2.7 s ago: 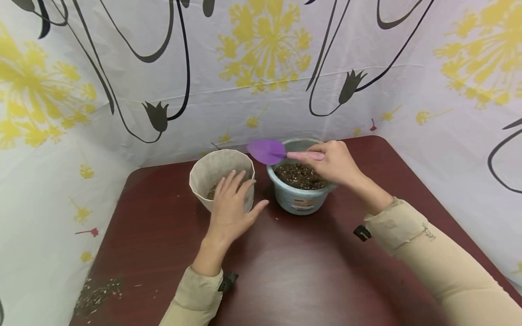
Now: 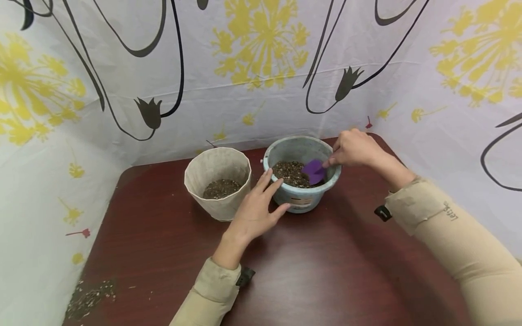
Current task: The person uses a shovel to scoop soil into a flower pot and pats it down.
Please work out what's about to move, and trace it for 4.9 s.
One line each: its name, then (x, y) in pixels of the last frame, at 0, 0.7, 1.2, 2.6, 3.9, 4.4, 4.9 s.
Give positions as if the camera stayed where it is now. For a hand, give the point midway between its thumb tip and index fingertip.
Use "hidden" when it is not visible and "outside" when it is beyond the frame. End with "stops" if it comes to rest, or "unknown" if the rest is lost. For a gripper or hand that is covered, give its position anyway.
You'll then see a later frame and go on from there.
purple shovel with pink handle: (324, 167) (313, 171) (308, 171) (322, 165) (321, 157) (308, 153) (293, 155)
right hand: (334, 166) (327, 167) (322, 169) (339, 164) (338, 155) (325, 151) (309, 152)

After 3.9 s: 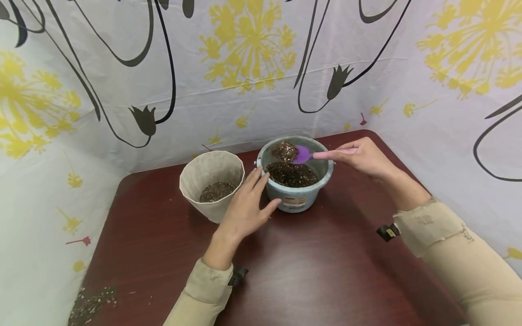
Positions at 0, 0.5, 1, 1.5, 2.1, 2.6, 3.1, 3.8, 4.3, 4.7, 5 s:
purple shovel with pink handle: (311, 156) (298, 153) (283, 156) (266, 158) (252, 160) (245, 162) (240, 160) (240, 157) (249, 158) (261, 156) (276, 153)
left hand: (278, 187) (262, 183) (249, 187) (238, 190) (220, 191) (206, 195) (206, 196) (207, 194) (222, 190) (239, 189) (252, 188)
right hand: (327, 154) (315, 151) (299, 152) (282, 155) (265, 157) (257, 159) (257, 163) (262, 164) (263, 155) (276, 155) (294, 156)

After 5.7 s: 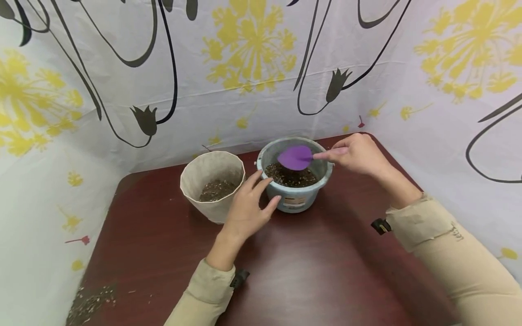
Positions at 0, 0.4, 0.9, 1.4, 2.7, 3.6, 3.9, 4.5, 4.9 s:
purple shovel with pink handle: (312, 157) (315, 160) (311, 159) (296, 170) (302, 179) (303, 169) (308, 168) (313, 166) (311, 161)
right hand: (326, 155) (332, 162) (319, 161) (308, 171) (312, 174) (320, 165) (325, 165) (329, 164) (328, 159)

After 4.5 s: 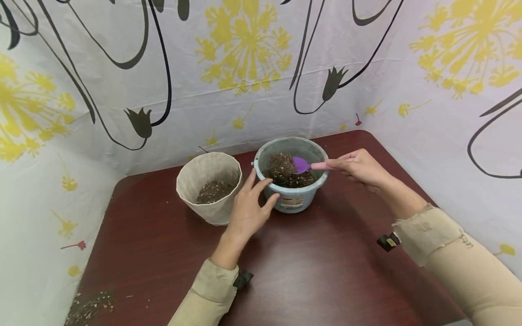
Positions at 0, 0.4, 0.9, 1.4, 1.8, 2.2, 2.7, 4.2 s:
purple shovel with pink handle: (310, 166) (307, 161) (300, 155) (284, 157) (271, 157) (255, 163) (241, 162) (277, 148)
left hand: (280, 187) (277, 183) (257, 182) (243, 188) (227, 194) (212, 201) (210, 204) (243, 192)
right hand: (326, 163) (325, 158) (317, 152) (303, 157) (293, 157) (270, 158) (258, 165) (295, 148)

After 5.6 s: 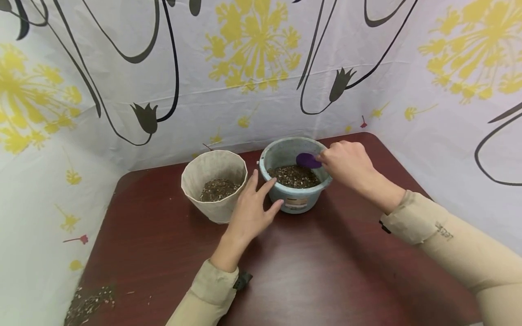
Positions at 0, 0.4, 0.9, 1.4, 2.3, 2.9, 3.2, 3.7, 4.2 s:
purple shovel with pink handle: (316, 160) (313, 162) (314, 168) (302, 170) (307, 170) (311, 167) (312, 166) (313, 163) (310, 157)
left hand: (284, 190) (286, 186) (286, 185) (286, 185) (286, 185) (287, 186) (286, 185) (284, 182) (267, 180)
right hand: (331, 162) (328, 163) (328, 168) (312, 167) (320, 166) (326, 164) (329, 164) (330, 163) (329, 157)

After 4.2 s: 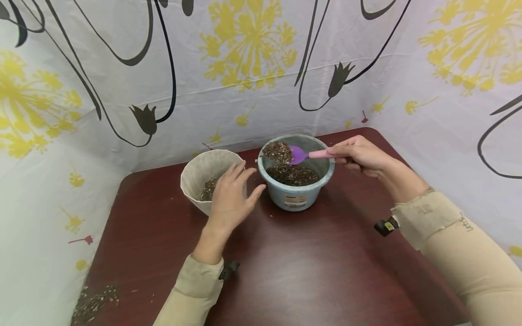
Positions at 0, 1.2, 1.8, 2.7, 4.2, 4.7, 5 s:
purple shovel with pink handle: (308, 155) (276, 158) (256, 163) (239, 158) (287, 142) (313, 153) (315, 156)
left hand: (264, 178) (234, 189) (219, 195) (216, 200) (257, 189) (278, 189) (284, 191)
right hand: (326, 154) (301, 155) (271, 161) (255, 161) (303, 140) (326, 150) (329, 152)

